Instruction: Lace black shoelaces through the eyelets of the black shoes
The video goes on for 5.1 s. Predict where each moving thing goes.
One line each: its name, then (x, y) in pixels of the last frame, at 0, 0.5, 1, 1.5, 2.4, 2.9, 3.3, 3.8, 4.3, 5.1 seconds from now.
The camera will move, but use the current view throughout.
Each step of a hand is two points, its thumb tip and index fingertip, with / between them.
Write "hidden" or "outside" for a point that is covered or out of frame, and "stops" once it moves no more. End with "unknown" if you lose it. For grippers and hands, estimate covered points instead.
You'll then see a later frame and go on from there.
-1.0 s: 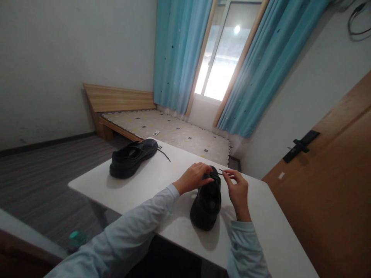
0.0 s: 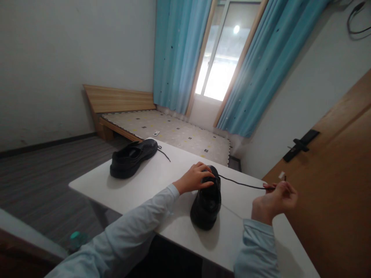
black shoelace: (243, 185) (227, 198) (226, 201) (226, 201) (225, 195) (225, 195) (224, 197) (222, 198) (220, 191) (209, 171)
left hand: (213, 184)/(214, 178) (213, 184)/(214, 177) (213, 184)/(214, 178) (213, 185)/(215, 179) (213, 182)/(215, 179) (214, 178)/(215, 178) (213, 177)/(211, 178) (213, 180)/(212, 179) (214, 181)/(213, 180) (205, 153)/(204, 157)
right hand: (284, 182)/(285, 183) (228, 174)/(228, 176) (223, 181)/(223, 183) (224, 183)/(224, 187) (223, 180)/(220, 181) (220, 178)/(221, 182) (221, 181)/(219, 182) (217, 182)/(217, 183) (219, 176)/(217, 179) (212, 188)/(217, 172)

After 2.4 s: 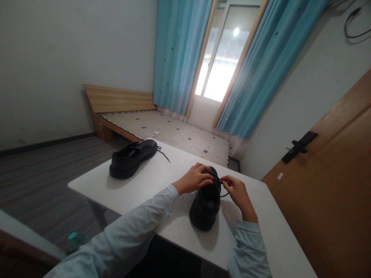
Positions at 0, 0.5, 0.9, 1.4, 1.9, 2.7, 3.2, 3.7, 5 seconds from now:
black shoelace: (224, 195) (224, 196) (222, 198) (221, 198) (219, 192) (208, 172) (199, 169) (193, 164) (205, 177)
left hand: (212, 183)/(214, 180) (213, 179)/(214, 179) (212, 177)/(210, 179) (211, 181)/(211, 179) (213, 182)/(212, 181) (204, 154)/(203, 157) (189, 144)/(188, 148) (176, 138)/(176, 143) (203, 176)/(203, 175)
right hand: (222, 181)/(219, 182) (219, 179)/(220, 183) (219, 182)/(218, 183) (216, 182)/(216, 184) (218, 177)/(216, 179) (210, 188)/(216, 173) (211, 189)/(216, 174) (212, 189)/(216, 174) (214, 180)/(213, 179)

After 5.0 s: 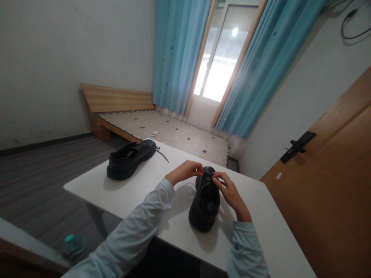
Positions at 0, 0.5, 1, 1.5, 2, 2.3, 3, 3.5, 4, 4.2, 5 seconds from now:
black shoelace: (204, 177) (204, 178) (205, 179) (205, 179) (208, 178) (214, 178) (229, 178) (231, 182) (219, 182) stops
left hand: (202, 175)/(203, 175) (204, 179)/(204, 177) (203, 179)/(204, 178) (204, 178)/(205, 178) (209, 182)/(208, 171) (209, 190)/(210, 166) (208, 188)/(211, 173) (208, 188)/(210, 174) (209, 189)/(211, 174) (209, 189)/(213, 172) (213, 187)/(213, 184)
right hand: (214, 179)/(212, 178) (213, 178)/(207, 181) (210, 178)/(206, 179) (209, 179)/(205, 182) (210, 178)/(209, 182) (222, 172)/(219, 176) (260, 174)/(256, 178) (260, 173)/(257, 180) (221, 177)/(222, 172) (218, 179)/(219, 174) (217, 180)/(216, 175)

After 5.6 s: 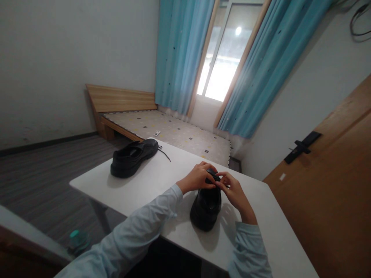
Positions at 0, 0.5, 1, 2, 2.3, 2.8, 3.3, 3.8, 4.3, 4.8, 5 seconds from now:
black shoelace: (218, 183) (221, 186) (215, 176) (206, 190) (203, 192) (205, 188) stops
left hand: (216, 187)/(216, 183) (216, 188)/(215, 185) (213, 166)/(211, 168) (215, 182)/(212, 184) (215, 171)/(210, 174) (211, 175)/(208, 174) (209, 173)/(207, 173) (205, 171)/(203, 174) (205, 172)/(203, 174) (210, 174)/(212, 175) (214, 179)/(211, 177)
right hand: (215, 181)/(215, 176) (212, 188)/(217, 174) (212, 191)/(216, 174) (213, 193)/(216, 174) (222, 176)/(219, 176) (216, 176)/(217, 178) (217, 175)/(219, 179) (220, 176)/(222, 180) (218, 178)/(220, 183) (220, 179)/(218, 180) (217, 178)/(219, 181)

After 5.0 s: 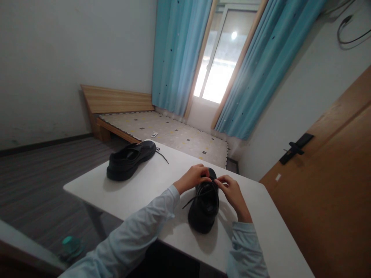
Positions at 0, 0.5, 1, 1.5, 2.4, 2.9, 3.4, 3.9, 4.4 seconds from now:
left hand: (212, 181)/(208, 178) (207, 175)/(206, 176) (211, 180)/(209, 177) (209, 176)/(207, 177) (203, 173)/(201, 176) (204, 176)/(202, 176) (214, 184)/(210, 181) (211, 181)/(207, 181) (206, 176)/(207, 175)
right hand: (215, 180)/(216, 182) (216, 179)/(219, 184) (217, 180)/(219, 180) (214, 180)/(218, 184) (215, 183)/(223, 188) (214, 184)/(222, 188) (212, 179)/(214, 183) (212, 180)/(215, 185) (217, 180)/(220, 184)

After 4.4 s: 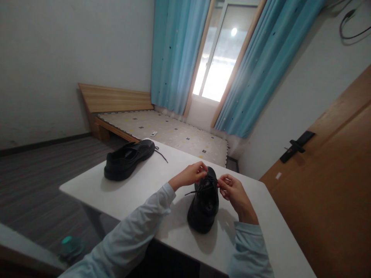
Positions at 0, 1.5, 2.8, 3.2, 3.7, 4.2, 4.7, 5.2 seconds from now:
left hand: (206, 174)/(207, 173) (197, 177)/(195, 176) (209, 180)/(210, 176) (207, 182)/(207, 180) stops
right hand: (218, 178)/(220, 182) (218, 189)/(222, 192) (212, 189)/(214, 189) (213, 190)/(210, 182) (209, 187)/(208, 180) (206, 187)/(205, 182) (212, 187)/(209, 185) (212, 189)/(208, 184)

